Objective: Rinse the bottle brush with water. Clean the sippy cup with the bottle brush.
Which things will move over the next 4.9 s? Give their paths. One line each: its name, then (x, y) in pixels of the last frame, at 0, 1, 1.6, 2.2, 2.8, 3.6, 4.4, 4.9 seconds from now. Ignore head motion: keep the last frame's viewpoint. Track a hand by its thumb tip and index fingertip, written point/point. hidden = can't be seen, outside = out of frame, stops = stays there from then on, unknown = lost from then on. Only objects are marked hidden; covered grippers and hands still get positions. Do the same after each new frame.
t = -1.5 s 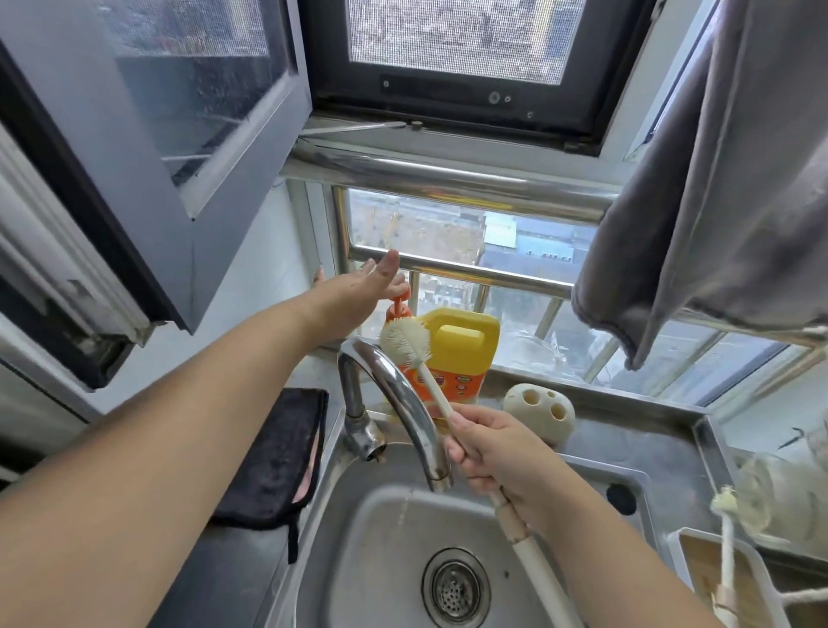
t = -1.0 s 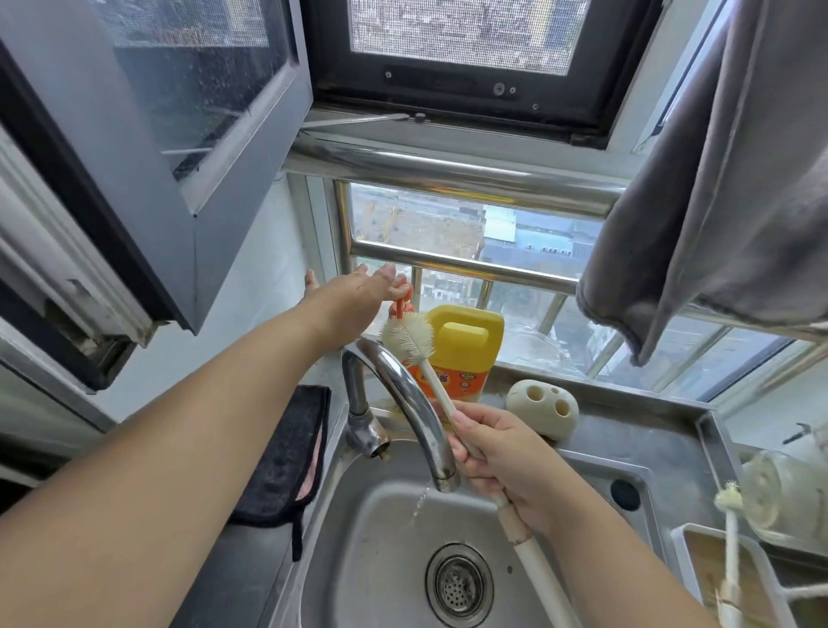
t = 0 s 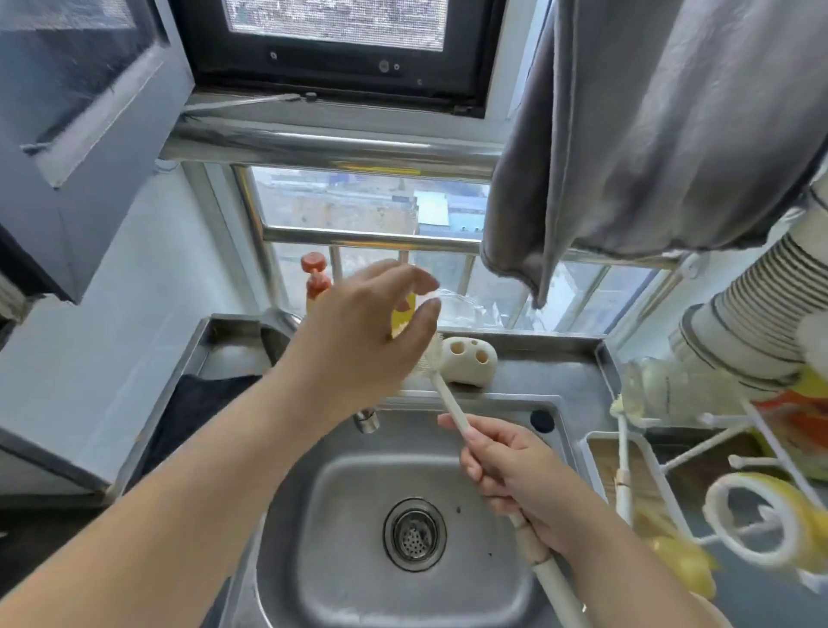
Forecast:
long white bottle brush: (452, 405) outside outside (506, 624) (418, 589) (420, 538) (433, 542) (419, 535)
cream plastic sippy cup piece: (706, 614) outside outside outside (363, 557) (382, 516) (393, 507) (397, 489)
left hand: (437, 296)/(438, 281) outside outside outside/(411, 524) (357, 495)/(399, 506) (381, 455)/(384, 462) (390, 450)/(391, 461) (389, 435)/(392, 445)
right hand: (460, 431)/(433, 423) outside outside outside (440, 602)/(399, 561) (470, 570)/(420, 510) (480, 562)/(431, 517) (444, 547)/(408, 541)

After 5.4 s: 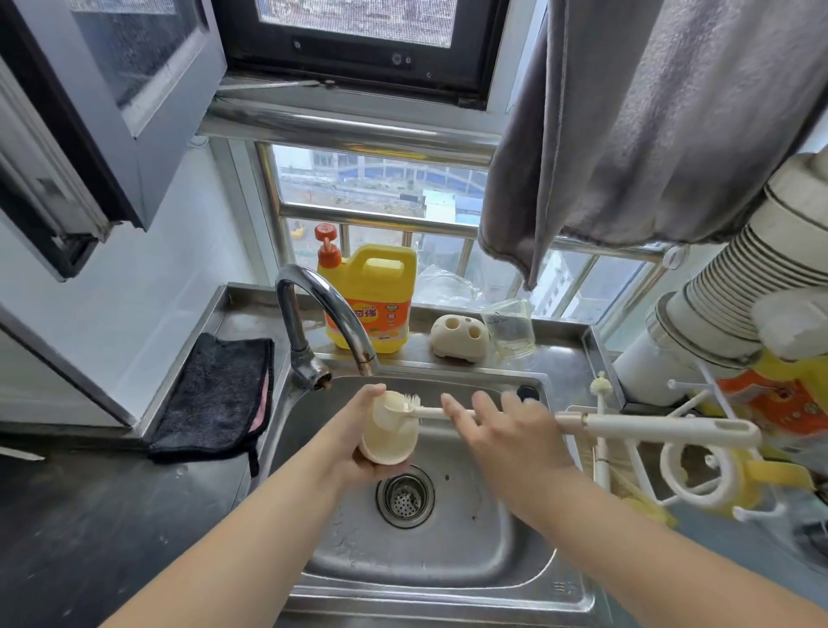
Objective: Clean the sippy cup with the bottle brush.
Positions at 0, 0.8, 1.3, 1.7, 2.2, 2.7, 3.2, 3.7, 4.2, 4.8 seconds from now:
long white bottle brush: (433, 413) (438, 425) (414, 443) (431, 468) (431, 468) (448, 435) (415, 449) (437, 431) (435, 457) (443, 449)
cream plastic sippy cup piece: (387, 433) (389, 425) (397, 401) (407, 413) (416, 411) (408, 417) (404, 412) (423, 422) (420, 421) (440, 426)
left hand: (393, 389)/(398, 413) (399, 386)/(399, 399) (378, 376)/(390, 374) (400, 385)/(408, 382) (419, 385)/(411, 378) (415, 391)/(404, 383) (393, 373)/(398, 384) (422, 402)/(435, 404) (421, 398)/(417, 390) (443, 405)/(432, 389)
right hand: (512, 477)/(466, 424) (514, 502)/(462, 426) (424, 455)/(390, 452) (445, 484)/(415, 468) (445, 483)/(423, 490) (501, 472)/(460, 410) (425, 460)/(396, 431) (448, 436)/(424, 407) (437, 454)/(414, 444) (468, 456)/(439, 411)

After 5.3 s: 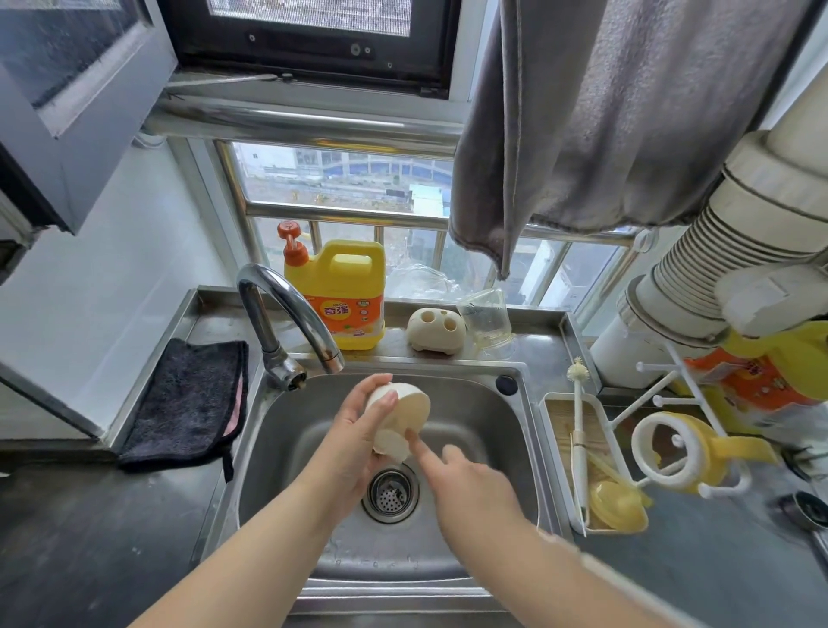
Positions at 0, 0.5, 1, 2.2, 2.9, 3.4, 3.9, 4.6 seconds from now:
long white bottle brush: (404, 452) (407, 444) (410, 451) (420, 439) (416, 458) (434, 448) (423, 451) (442, 451)
cream plastic sippy cup piece: (400, 414) (389, 406) (405, 408) (397, 405) (390, 432) (393, 438) (408, 423) (400, 444)
left hand: (396, 394)/(397, 376) (402, 396)/(373, 363) (413, 392)/(406, 379) (419, 391)/(399, 369) (403, 395)/(406, 407) (422, 410)/(415, 406) (427, 409)/(428, 392) (397, 393)/(420, 416)
right hand: (435, 478)/(403, 415) (408, 446)/(383, 428) (422, 458)/(393, 422) (425, 437)/(402, 422) (437, 468)/(401, 436) (483, 456)/(428, 418) (421, 457)/(394, 445) (452, 464)/(451, 411)

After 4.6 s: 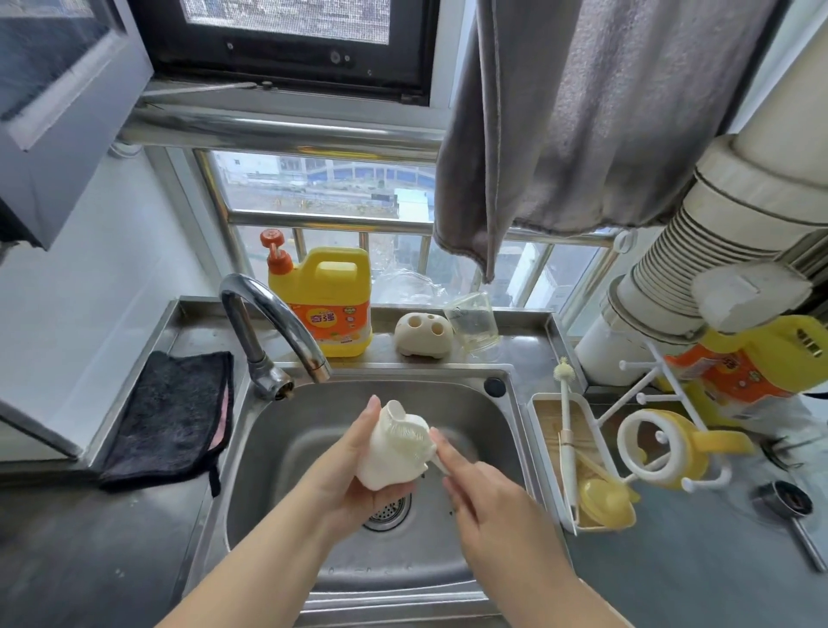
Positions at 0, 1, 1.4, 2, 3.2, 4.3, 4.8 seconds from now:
long white bottle brush: (431, 457) (425, 450) (425, 422) (428, 411) (425, 403) (422, 412) (427, 414)
cream plastic sippy cup piece: (389, 452) (396, 428) (404, 418) (398, 419) (376, 414) (361, 396) (376, 392)
left hand: (385, 400)/(409, 422) (386, 426)/(384, 442) (393, 412)/(391, 432) (377, 422)/(383, 428) (352, 419)/(352, 422) (351, 390)/(361, 381) (371, 405)/(371, 397)
right hand: (442, 469)/(439, 416) (456, 537)/(424, 439) (452, 449)/(441, 397) (458, 434)/(436, 386) (458, 433)/(423, 378) (444, 450)/(424, 390) (467, 442)/(431, 386)

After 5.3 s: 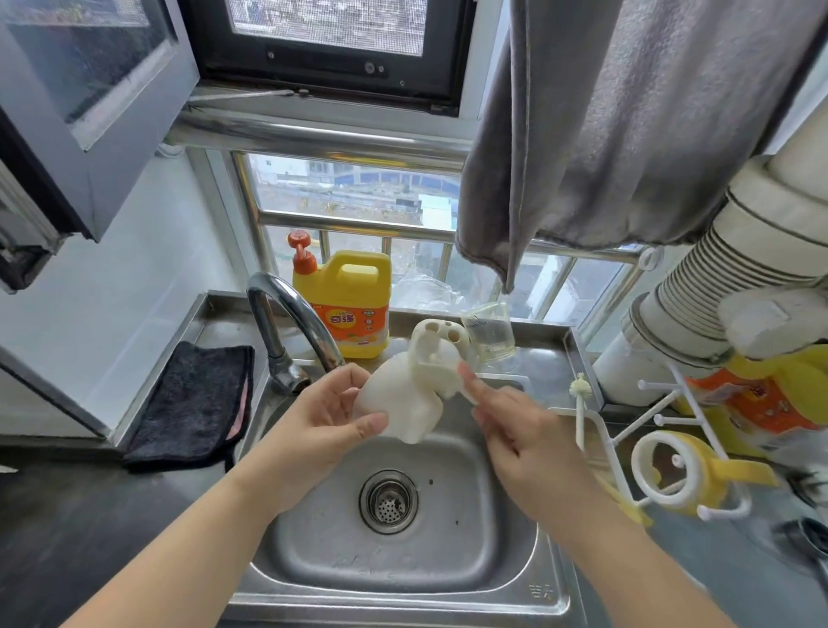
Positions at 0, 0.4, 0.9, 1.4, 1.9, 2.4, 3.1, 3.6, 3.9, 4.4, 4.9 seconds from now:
long white bottle brush: (453, 383) (440, 380) (428, 398) (433, 420) (459, 393) (426, 401) (418, 418) (418, 421) (440, 392) (453, 428) (462, 411)
cream plastic sippy cup piece: (402, 395) (391, 391) (369, 392) (383, 378) (398, 393) (378, 378) (384, 412) (396, 394) (404, 393) (386, 383) (378, 380)
left hand: (393, 423)/(384, 404) (383, 423)/(376, 405) (367, 381)/(378, 372) (394, 417)/(385, 376) (402, 443)/(408, 394) (381, 400)/(393, 371) (386, 434)/(405, 400) (399, 414)/(404, 404) (404, 413)/(402, 402) (396, 425)/(398, 375) (372, 404)/(386, 363)
right hand: (473, 417)/(450, 358) (460, 417)/(441, 354) (446, 432)/(430, 374) (470, 454)/(436, 394) (481, 429)/(461, 369) (454, 435)/(430, 373) (446, 451)/(416, 393) (449, 456)/(417, 393) (463, 427)/(440, 367) (477, 460)/(448, 405) (481, 439)/(464, 380)

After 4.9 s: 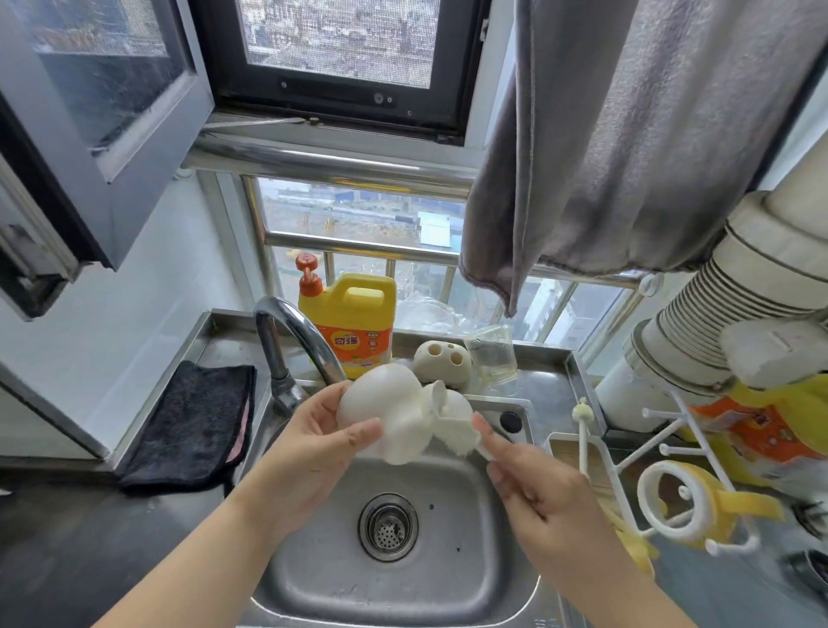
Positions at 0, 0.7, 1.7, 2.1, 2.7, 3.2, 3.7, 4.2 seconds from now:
long white bottle brush: (471, 442) (467, 477) (471, 419) (488, 439) (473, 465) (484, 458) (477, 420) (450, 455)
cream plastic sippy cup piece: (388, 410) (400, 423) (428, 426) (414, 422) (420, 427) (420, 427) (426, 420) (410, 405)
left hand: (385, 437)/(395, 393) (414, 457)/(414, 408) (430, 476)/(434, 406) (406, 444)/(421, 393) (430, 440)/(430, 427) (423, 465)/(435, 427) (433, 461)/(443, 409) (418, 442)/(428, 405)
right hand: (490, 470)/(473, 411) (498, 514)/(462, 447) (485, 457)/(470, 393) (503, 472)/(494, 405) (495, 498)/(471, 436) (505, 492)/(482, 425) (497, 459)/(480, 393) (474, 480)/(451, 418)

